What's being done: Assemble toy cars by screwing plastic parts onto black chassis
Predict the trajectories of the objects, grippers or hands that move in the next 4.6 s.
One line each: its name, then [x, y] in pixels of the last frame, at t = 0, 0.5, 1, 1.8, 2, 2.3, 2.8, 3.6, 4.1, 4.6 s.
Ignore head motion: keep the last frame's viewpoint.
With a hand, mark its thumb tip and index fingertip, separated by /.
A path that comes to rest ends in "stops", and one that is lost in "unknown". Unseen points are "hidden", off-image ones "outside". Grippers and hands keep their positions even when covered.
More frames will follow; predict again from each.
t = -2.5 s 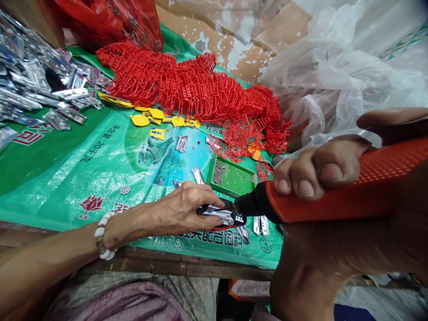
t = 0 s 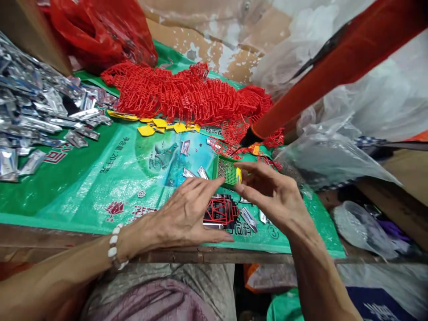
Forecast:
yellow car roof panel with blue markings: [239, 176] [218, 208] [210, 210] [213, 208] [215, 207] [217, 205] [221, 203] [216, 206] [215, 207] [215, 210]
left hand: [235, 243]/[228, 182] [210, 200]/[212, 190] [208, 219]/[212, 207] [214, 216]/[216, 208] [214, 214]/[217, 208] [216, 210]/[216, 206] [216, 206]/[220, 204] [213, 217]/[213, 196] [213, 215]/[214, 198] [212, 216]/[215, 206]
right hand: [232, 184]/[233, 168] [220, 206]/[228, 221] [209, 205]/[223, 223] [218, 219]/[217, 208] [218, 219]/[218, 205] [218, 218]/[215, 195] [221, 217]/[219, 197] [221, 217]/[215, 198] [219, 218]/[212, 198] [218, 218]/[209, 203]

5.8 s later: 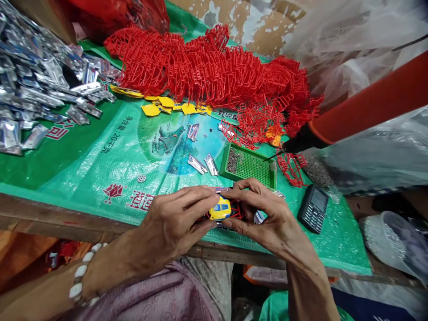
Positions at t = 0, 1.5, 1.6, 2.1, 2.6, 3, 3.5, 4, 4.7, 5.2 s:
orange electric screwdriver: [378, 103] hidden hidden hidden outside outside outside outside outside outside
black toy car chassis with red cage: [217, 210] [229, 208] [229, 207] stops
yellow car roof panel with blue markings: [220, 209] [222, 205] [224, 204] stops
left hand: [217, 216]/[223, 202] [213, 214]/[222, 211] [212, 213]/[226, 209] [213, 209]/[233, 203] [215, 209]/[235, 202] [215, 209]/[235, 201] [214, 211]/[234, 203] [215, 210]/[235, 202] [216, 211]/[233, 203] [218, 213]/[231, 205]
right hand: [224, 218]/[217, 194] [368, 79]/[409, 41] [411, 13]/[423, 1] outside/[386, 42] [327, 78]/[354, 50] [315, 84]/[337, 63] [308, 85]/[322, 80] [328, 83]/[338, 80] [321, 88]/[329, 92] [392, 56]/[398, 55]

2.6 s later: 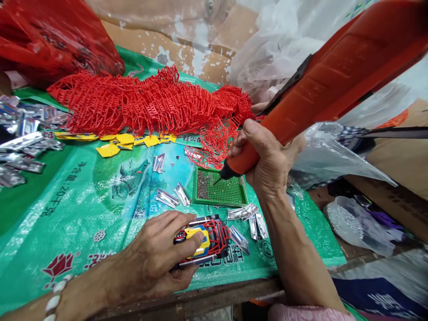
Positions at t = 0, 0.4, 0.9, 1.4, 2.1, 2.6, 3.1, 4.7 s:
orange electric screwdriver: [321, 89] [309, 96] [303, 93] [309, 99] [301, 104] [305, 124] hidden [310, 130]
right hand: [242, 121]/[256, 98] [237, 125]/[250, 104] [232, 126]/[244, 118] [243, 126]/[252, 120] [242, 127]/[251, 128] [270, 111]/[276, 108] unknown

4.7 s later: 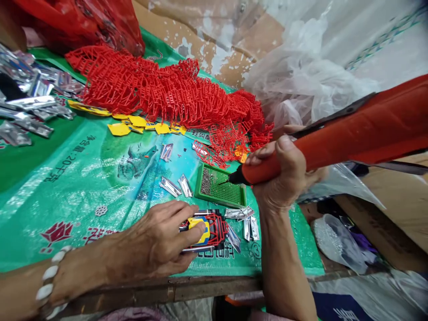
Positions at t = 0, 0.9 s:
orange electric screwdriver: [341, 138] [323, 128]
right hand: [281, 137]/[289, 132] [269, 132]/[277, 130]

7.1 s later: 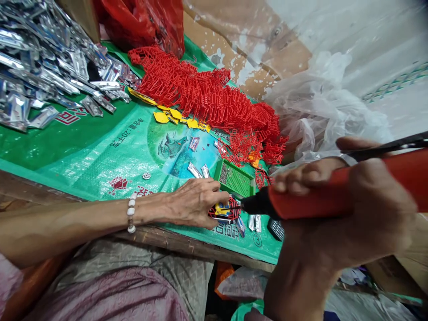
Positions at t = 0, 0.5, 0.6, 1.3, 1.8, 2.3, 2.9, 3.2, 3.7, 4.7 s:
orange electric screwdriver: [348, 189] [354, 138] [350, 138] [337, 142] [340, 143] [341, 169] [325, 164] [323, 163] [330, 166] [327, 165]
left hand: [214, 218]/[221, 205] [213, 217]/[226, 210] [212, 218]/[227, 210] [217, 215]/[228, 210] [221, 222]/[226, 217] [218, 226]/[220, 221] [214, 224]/[209, 227] [214, 226]/[206, 228] [220, 221]/[222, 220] [220, 225]/[221, 220]
right hand: [373, 157]/[347, 153] [303, 134]/[305, 137] [301, 134]/[303, 137] [297, 136]/[299, 138] [309, 130]/[308, 132] [367, 134]/[344, 129] [328, 139]/[319, 129] [326, 140]/[313, 130] [329, 137]/[325, 129] [334, 140]/[322, 132]

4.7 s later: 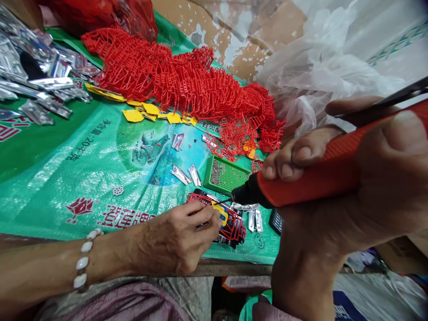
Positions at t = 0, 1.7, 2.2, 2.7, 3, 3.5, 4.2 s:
orange electric screwdriver: [344, 162] [407, 128] [427, 111] outside stops
black toy car chassis with red cage: [217, 217] [218, 218] [225, 223] [209, 217] [213, 220] [213, 205] [211, 224]
yellow car roof panel with blue markings: [220, 214] [221, 214] [221, 218] [204, 212] [204, 225] hidden hidden
left hand: [210, 241]/[212, 231] [210, 235]/[214, 233] [211, 228]/[228, 207] [198, 237]/[216, 213] [209, 223]/[212, 208] [210, 218]/[214, 211] [208, 239]/[222, 200]
right hand: [363, 125]/[340, 113] [345, 102]/[311, 111] [340, 123]/[344, 119] [279, 167]/[291, 160] [182, 145]/[178, 147] [132, 130]/[136, 126] [223, 137]/[227, 138]

